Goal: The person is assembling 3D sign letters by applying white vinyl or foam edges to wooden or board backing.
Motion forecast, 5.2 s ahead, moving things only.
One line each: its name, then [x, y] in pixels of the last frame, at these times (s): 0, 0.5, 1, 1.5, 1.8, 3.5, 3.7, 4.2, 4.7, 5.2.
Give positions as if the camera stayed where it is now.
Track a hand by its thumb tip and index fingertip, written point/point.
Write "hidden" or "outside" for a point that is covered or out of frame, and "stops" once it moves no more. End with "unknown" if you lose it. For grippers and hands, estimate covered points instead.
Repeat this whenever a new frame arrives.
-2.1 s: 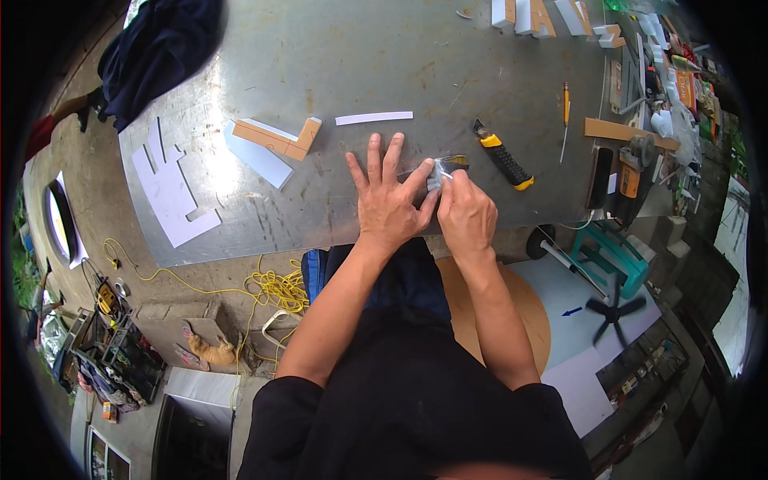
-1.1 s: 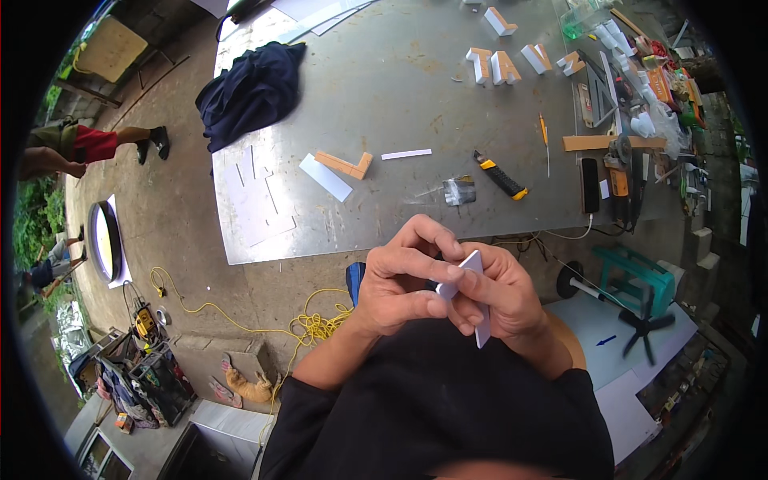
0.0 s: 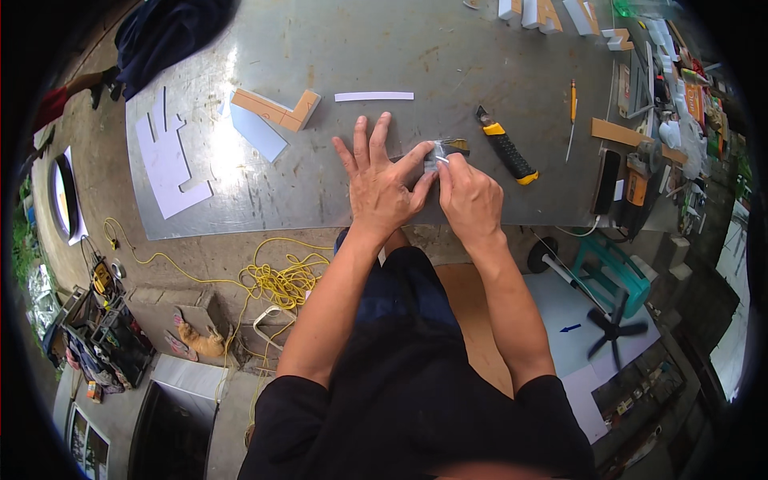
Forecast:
flat white L-shaped cutout: [443, 160] [441, 155] [440, 150] [444, 159] [445, 159] [441, 149] [444, 162] [446, 166] [443, 156] [442, 143]

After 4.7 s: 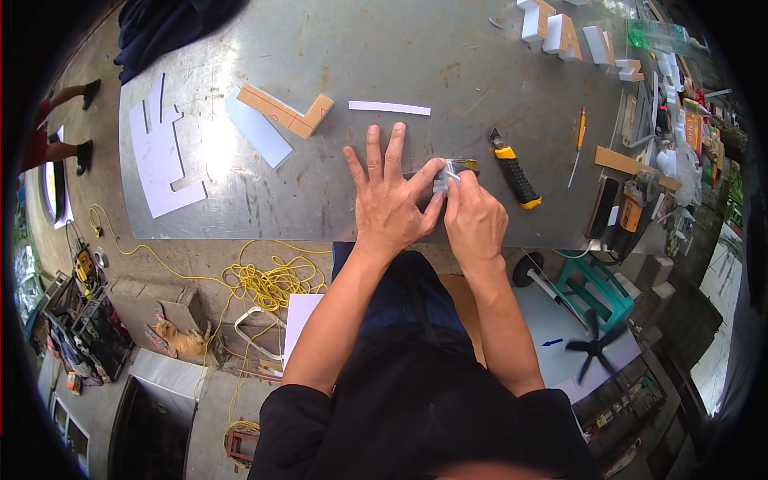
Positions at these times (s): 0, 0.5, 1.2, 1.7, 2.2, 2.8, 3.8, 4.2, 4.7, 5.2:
flat white L-shaped cutout: [454, 175] [453, 162] [551, 448] outside outside [402, 288] outside [222, 283] [194, 233] [253, 111]
3D letter L with white sides and brown face: [286, 113] [286, 113] [286, 113] [286, 113] [286, 113] [286, 113] [286, 113] [286, 113] [283, 83] [423, 244]
right hand: [451, 179]/[461, 188] [453, 172]/[462, 180] [573, 440]/[540, 441] outside outside [463, 274]/[442, 288] [460, 113]/[463, 93] [403, 129]/[401, 100] [323, 109]/[317, 100] [477, 322]/[500, 334]

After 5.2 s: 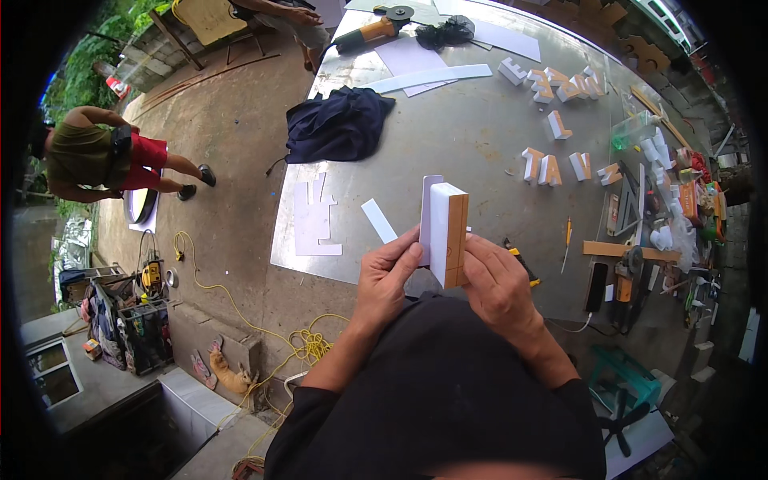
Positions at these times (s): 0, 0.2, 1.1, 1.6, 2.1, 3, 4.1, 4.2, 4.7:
3D letter L with white sides and brown face: [450, 234] [453, 244] [437, 293] [432, 275] [416, 247] [442, 259] [454, 240] stops
left hand: [420, 247]/[422, 220] [425, 261]/[433, 236] [406, 281]/[416, 220] [394, 243]/[414, 182] [435, 284]/[430, 230] [414, 300]/[447, 230] [436, 298]/[450, 217] [449, 298]/[443, 214] [473, 293]/[443, 214]
right hand: [466, 271]/[462, 253] [466, 285]/[464, 264] [460, 320]/[457, 308] [463, 306]/[456, 295] [469, 281]/[468, 248] [482, 327]/[487, 289] [494, 312]/[509, 272] [494, 297]/[514, 263] [495, 300]/[536, 245]

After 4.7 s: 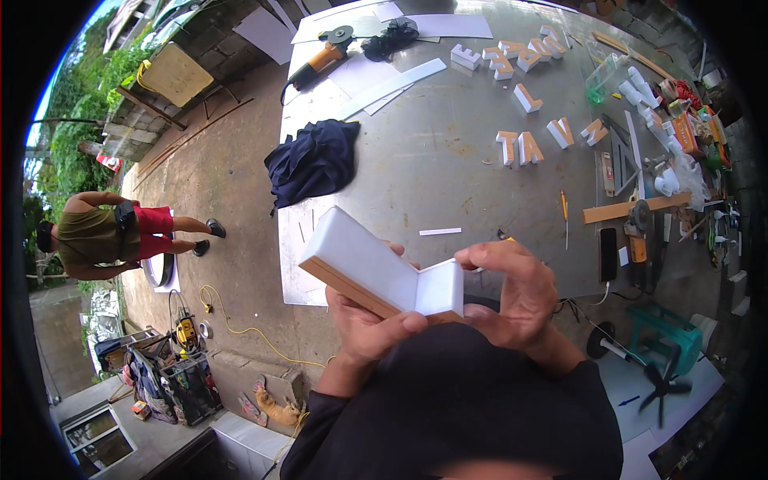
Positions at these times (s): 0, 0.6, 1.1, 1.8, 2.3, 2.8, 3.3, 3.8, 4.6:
flat white L-shaped cutout: hidden [420, 232] [403, 242] hidden hidden hidden hidden hidden [376, 249]
3D letter L with white sides and brown face: [378, 274] [446, 277] [435, 283] [404, 252] [379, 264] [390, 261] [395, 253] [402, 261] [426, 283]
left hand: [417, 318]/[386, 244] [435, 333]/[422, 257] [391, 289]/[422, 250] [388, 323]/[381, 205] [379, 294]/[362, 213] [369, 277]/[387, 212] [406, 277]/[376, 215] [392, 294]/[367, 220] [391, 314]/[402, 238]
right hand: [449, 317]/[473, 259] [476, 309]/[450, 253] [474, 311]/[444, 261] [442, 284]/[442, 244] [429, 320]/[444, 243] [452, 315]/[440, 268] [434, 293]/[446, 235] [441, 296]/[450, 244] [481, 298]/[447, 260]

